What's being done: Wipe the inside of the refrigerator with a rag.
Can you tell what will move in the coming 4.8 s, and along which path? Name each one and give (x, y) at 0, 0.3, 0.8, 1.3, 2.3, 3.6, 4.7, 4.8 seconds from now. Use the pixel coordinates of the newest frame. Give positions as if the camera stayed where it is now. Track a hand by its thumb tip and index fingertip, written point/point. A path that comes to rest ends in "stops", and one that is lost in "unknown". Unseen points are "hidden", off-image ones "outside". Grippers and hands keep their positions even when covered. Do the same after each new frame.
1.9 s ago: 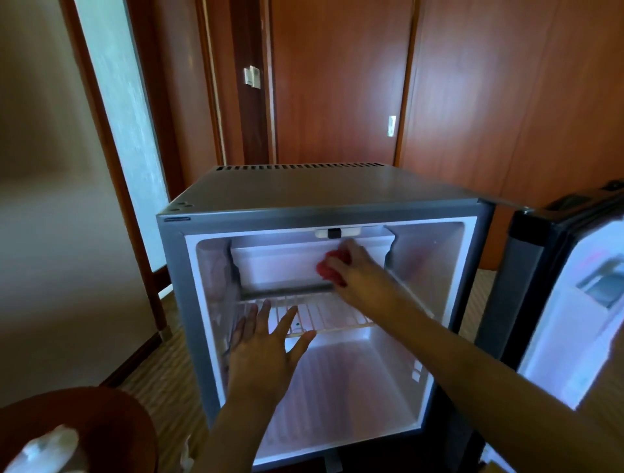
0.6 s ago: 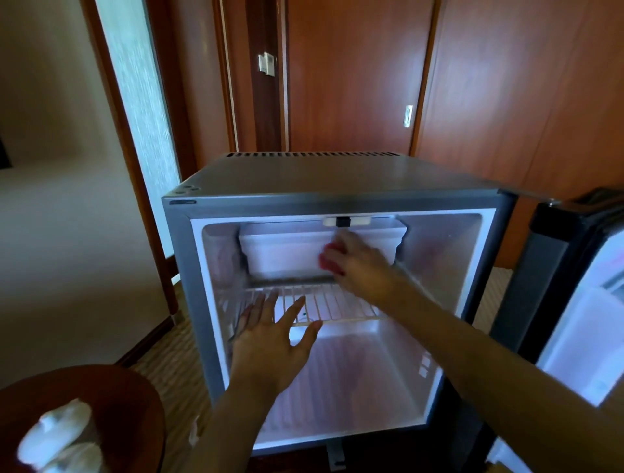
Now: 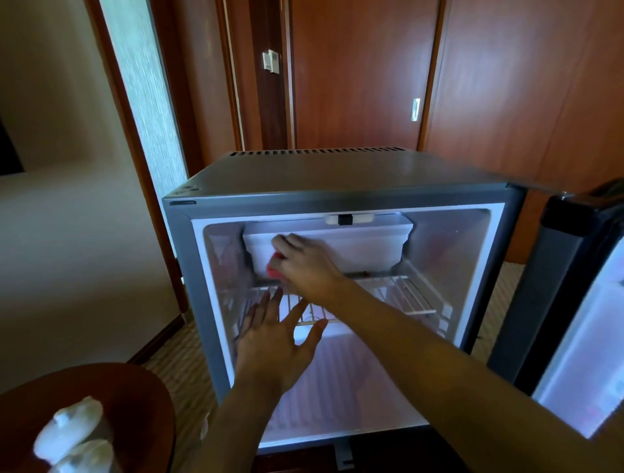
red rag: (277, 265) (359, 263) (339, 268) (293, 258) (334, 259) (274, 227) (320, 229) (363, 225)
right hand: (286, 278)/(280, 268) (364, 285)/(361, 268) (346, 277)/(343, 265) (302, 274)/(295, 257) (329, 265)/(335, 253) (261, 238)/(265, 231) (320, 224)/(326, 225) (359, 221)/(362, 216)

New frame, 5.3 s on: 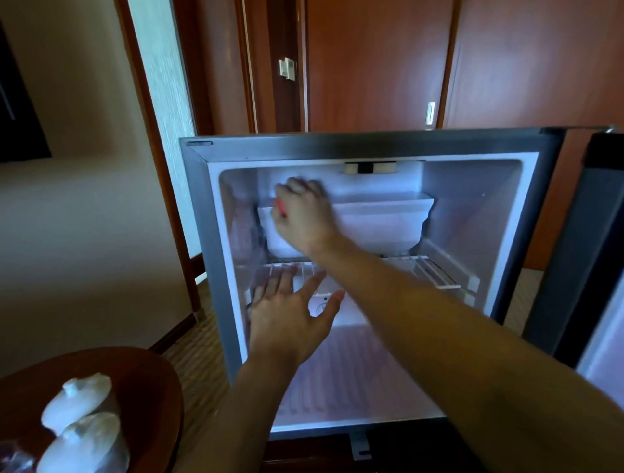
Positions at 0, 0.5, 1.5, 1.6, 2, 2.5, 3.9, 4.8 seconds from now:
red rag: (283, 205) (392, 196) (385, 197) (361, 197) (287, 208) (351, 199) (328, 203) (372, 256)
right hand: (277, 204)/(279, 199) (390, 187)/(390, 184) (382, 186)/(386, 183) (356, 188)/(360, 187) (286, 207)/(291, 201) (343, 197)/(350, 196) (327, 204)/(334, 197) (362, 256)/(373, 266)

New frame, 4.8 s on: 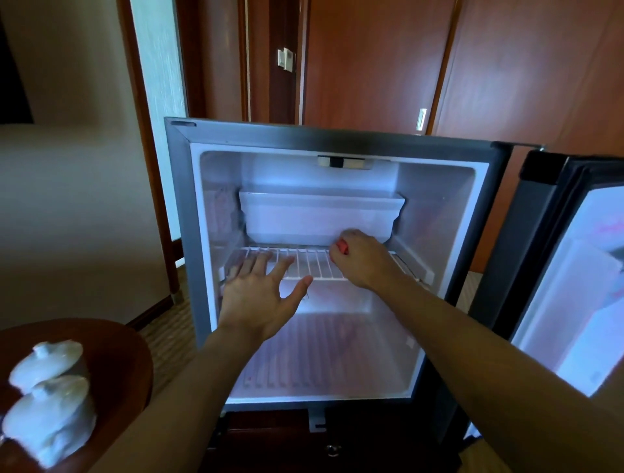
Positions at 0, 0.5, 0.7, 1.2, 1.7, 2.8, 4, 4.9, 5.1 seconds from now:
red rag: (343, 247) (348, 256) (344, 250) (356, 268) (236, 197) (238, 197) (324, 264) (317, 249) (325, 264)
left hand: (307, 279)/(290, 254) (307, 279)/(289, 257) (307, 278)/(289, 259) (240, 244)/(235, 214) (217, 241)/(204, 164) (219, 260)/(200, 172) (291, 276)/(292, 263) (287, 278)/(285, 266) (286, 279)/(285, 266)
right hand: (334, 246)/(343, 256) (340, 252)/(348, 262) (334, 247)/(339, 246) (342, 266)/(350, 265) (225, 188)/(224, 181) (233, 186)/(230, 183) (313, 277)/(310, 267) (309, 254)/(313, 253) (317, 271)/(319, 271)

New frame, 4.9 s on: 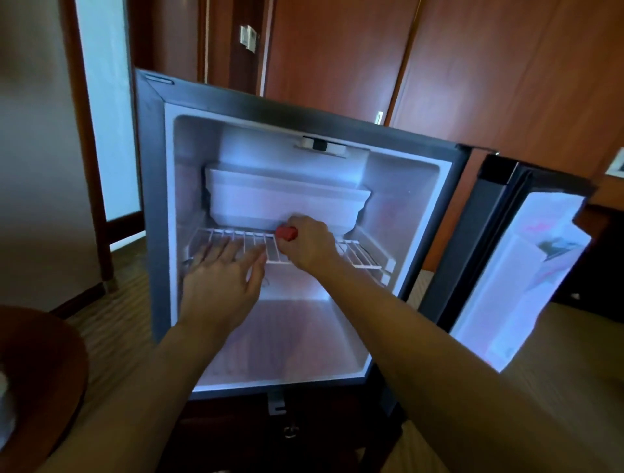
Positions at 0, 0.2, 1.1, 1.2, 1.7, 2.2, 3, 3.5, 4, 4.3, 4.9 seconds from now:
red rag: (287, 234) (296, 249) (335, 240) (333, 242) (339, 247) (354, 226) (379, 232) (375, 199) (362, 221) (364, 205) (353, 230)
left hand: (257, 261)/(254, 249) (256, 261)/(253, 249) (256, 260)/(254, 246) (256, 259)/(255, 245) (286, 251)/(285, 234) (326, 262)/(326, 245) (323, 266)/(317, 253) (321, 269)/(314, 259) (322, 267)/(317, 254) stops
right hand: (279, 239)/(282, 237) (287, 255)/(290, 255) (321, 246)/(323, 222) (319, 245)/(322, 231) (336, 256)/(327, 238) (355, 222)/(351, 214) (379, 241)/(384, 228) (378, 208)/(381, 197) (358, 227)/(357, 217) (361, 211)/(360, 204) (344, 230)/(346, 222)

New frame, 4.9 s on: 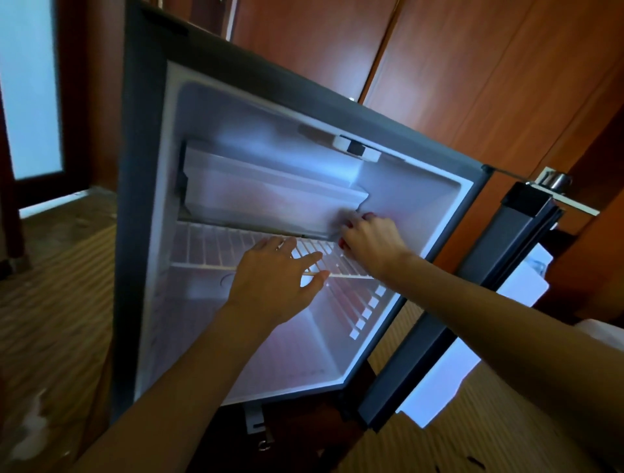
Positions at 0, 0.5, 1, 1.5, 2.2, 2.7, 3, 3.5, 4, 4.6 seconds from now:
red rag: (349, 235) (382, 210) (358, 217) (381, 214) (354, 230) (364, 238) (372, 203) (374, 200) (373, 226) (372, 209)
left hand: (321, 279)/(313, 261) (328, 275)/(319, 255) (320, 279)/(310, 264) (317, 278)/(309, 268) (315, 273)/(310, 268) (313, 271)/(309, 267) (312, 272)/(309, 266) (321, 279)/(311, 263) (328, 268)/(320, 244) (327, 271)/(318, 248)
right hand: (341, 234)/(341, 225) (376, 220)/(377, 207) (351, 222)/(349, 211) (385, 222)/(387, 215) (353, 240)/(344, 225) (357, 246)/(353, 235) (367, 213)/(367, 201) (374, 211)/(373, 200) (370, 232)/(367, 221) (370, 214)/(371, 203)

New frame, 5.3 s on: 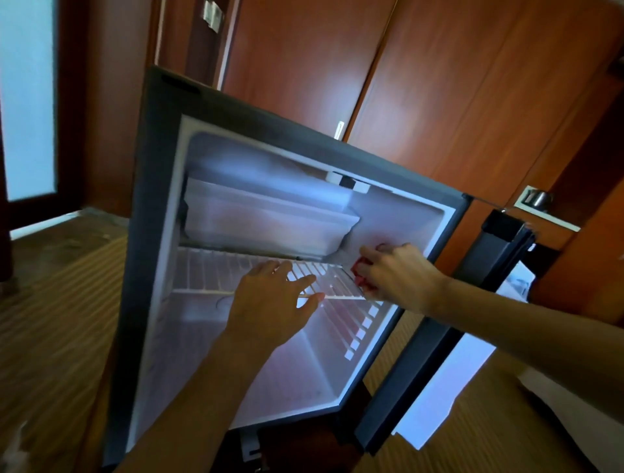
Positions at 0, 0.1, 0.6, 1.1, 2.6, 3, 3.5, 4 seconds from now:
red rag: (364, 271) (365, 251) (368, 229) (373, 227) (361, 257) (363, 268) (360, 276) (362, 284)
right hand: (359, 279)/(358, 268) (363, 251)/(368, 245) (366, 232)/(369, 228) (374, 235)/(374, 229) (377, 272)/(365, 255) (371, 284)/(368, 275) (357, 279)/(359, 273) (360, 286)/(359, 280)

